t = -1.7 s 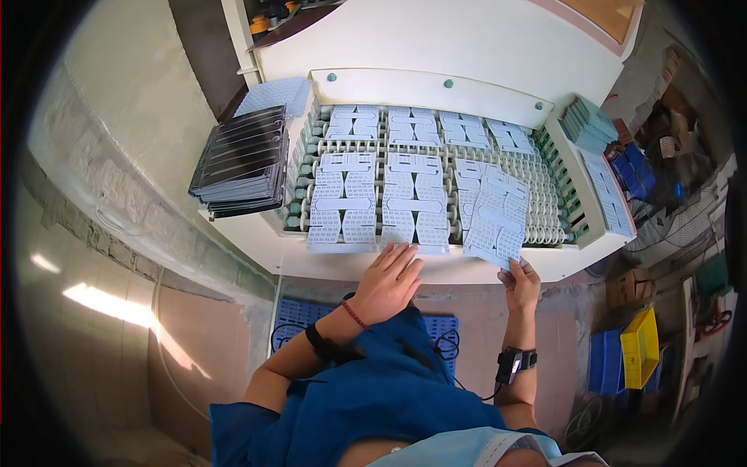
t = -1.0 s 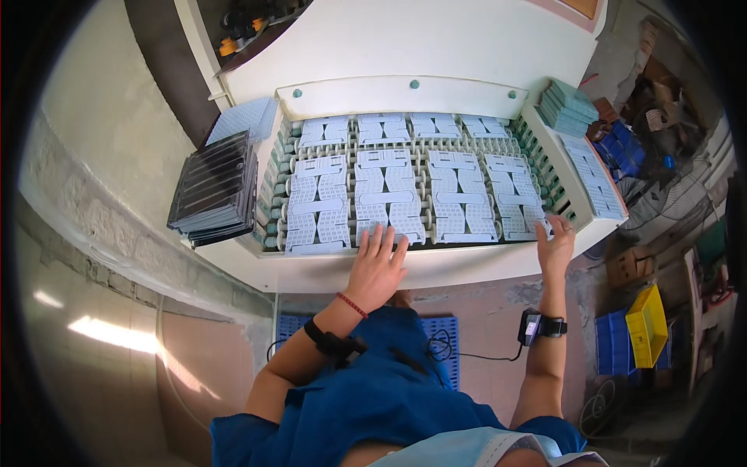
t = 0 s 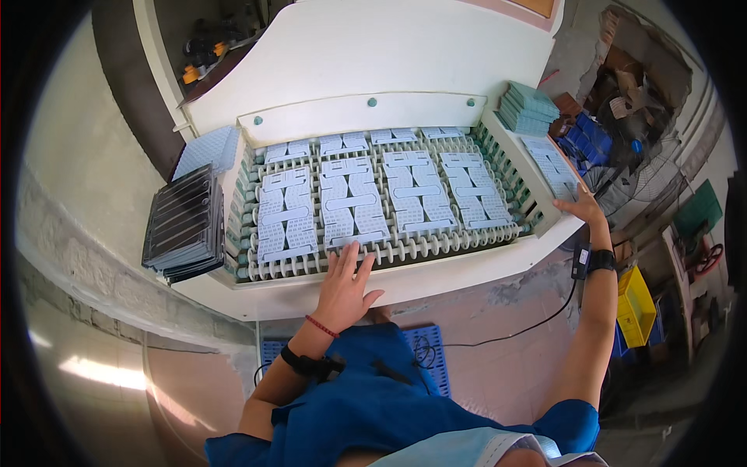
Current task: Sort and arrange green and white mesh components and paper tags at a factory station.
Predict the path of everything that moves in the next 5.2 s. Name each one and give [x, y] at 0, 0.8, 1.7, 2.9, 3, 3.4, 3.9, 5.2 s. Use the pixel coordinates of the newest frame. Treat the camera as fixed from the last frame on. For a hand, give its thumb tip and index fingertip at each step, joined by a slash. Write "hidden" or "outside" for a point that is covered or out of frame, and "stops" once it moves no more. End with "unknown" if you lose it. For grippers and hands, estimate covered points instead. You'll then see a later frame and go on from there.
white printed panel: [553, 169] [552, 164] [552, 167] [350, 252] [328, 270] [284, 289] [255, 278] [247, 228]
white printed panel: hidden hidden hidden hidden hidden hidden [293, 273] [384, 209]
left hand: [380, 293]/[371, 259] [367, 314]/[360, 285] [362, 319]/[357, 293] [395, 293]/[405, 266] [374, 289]/[388, 269] [308, 303]/[320, 294] [278, 288]/[283, 288] [386, 292]/[377, 258]
right hand: [557, 205]/[581, 178] [555, 206]/[590, 190] [563, 202]/[580, 189] [420, 296]/[428, 238] [386, 317]/[405, 255] [383, 295]/[382, 298] [405, 274]/[401, 283] [562, 225]/[566, 210]

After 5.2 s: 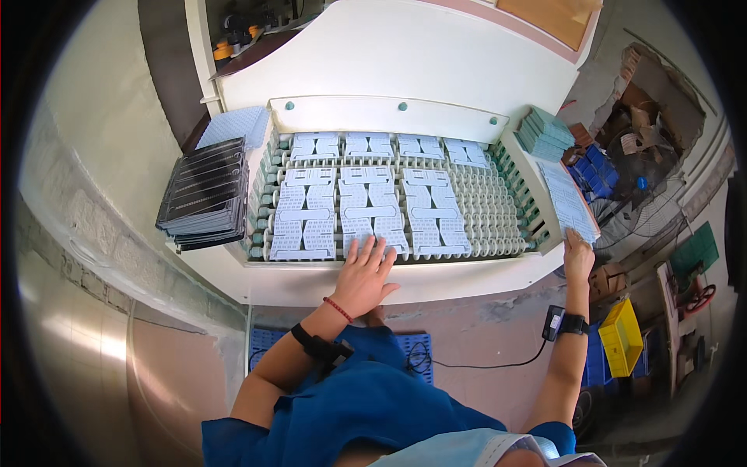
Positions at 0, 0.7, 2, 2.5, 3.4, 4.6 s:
white printed panel: [371, 210] [369, 147] stops
white printed panel: [567, 202] [492, 199] [472, 164] stops
white printed panel: hidden [565, 195] [572, 194] [538, 198] [342, 266] [305, 218]
left hand: [397, 288]/[393, 254] [397, 282]/[389, 245] [398, 281]/[395, 243] [417, 286]/[408, 251] [330, 297]/[336, 287] [388, 303]/[389, 271]
right hand: [567, 247]/[572, 234] [515, 238]/[519, 220] [569, 236]/[598, 228] [543, 269]/[548, 241] [392, 303]/[394, 308] [484, 258]/[483, 265]

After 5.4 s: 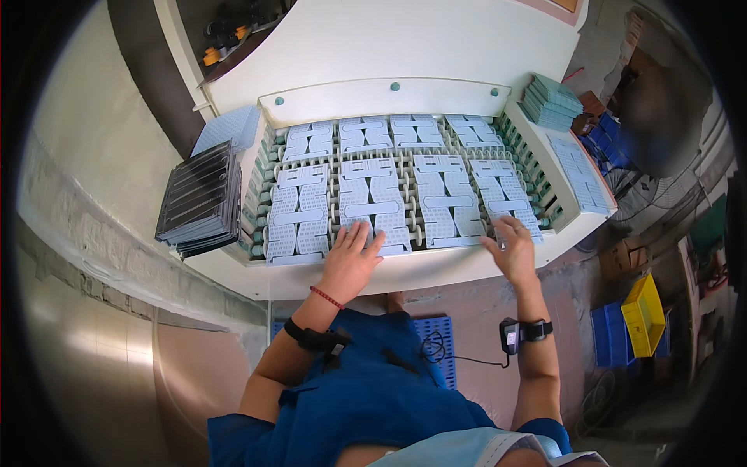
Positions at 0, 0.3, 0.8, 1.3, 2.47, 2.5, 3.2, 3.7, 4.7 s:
white printed panel: [372, 207] [361, 183] stops
white printed panel: [447, 200] [443, 192] [403, 147] stops
white printed panel: [505, 200] [506, 199] [497, 185] [476, 162] stops
white printed panel: [579, 174] [579, 174] [579, 174] [579, 174] [438, 205] [416, 214] [330, 259] [305, 256] [305, 234]
white printed panel: hidden hidden hidden hidden hidden hidden hidden [371, 254] [479, 222]
left hand: [380, 262]/[382, 237] [379, 274]/[376, 245] [379, 297]/[375, 269] [373, 305]/[368, 279] [389, 308]/[391, 279] [392, 304]/[395, 276] [317, 288]/[326, 278] [300, 279]/[305, 272] [262, 293]/[260, 290]
right hand: [486, 243]/[499, 226] [450, 240]/[451, 217] [502, 236]/[510, 217] [573, 204]/[606, 186] [461, 280]/[490, 230] [434, 288]/[466, 234] [388, 292]/[388, 297] [419, 289]/[419, 297] [521, 248]/[519, 257]

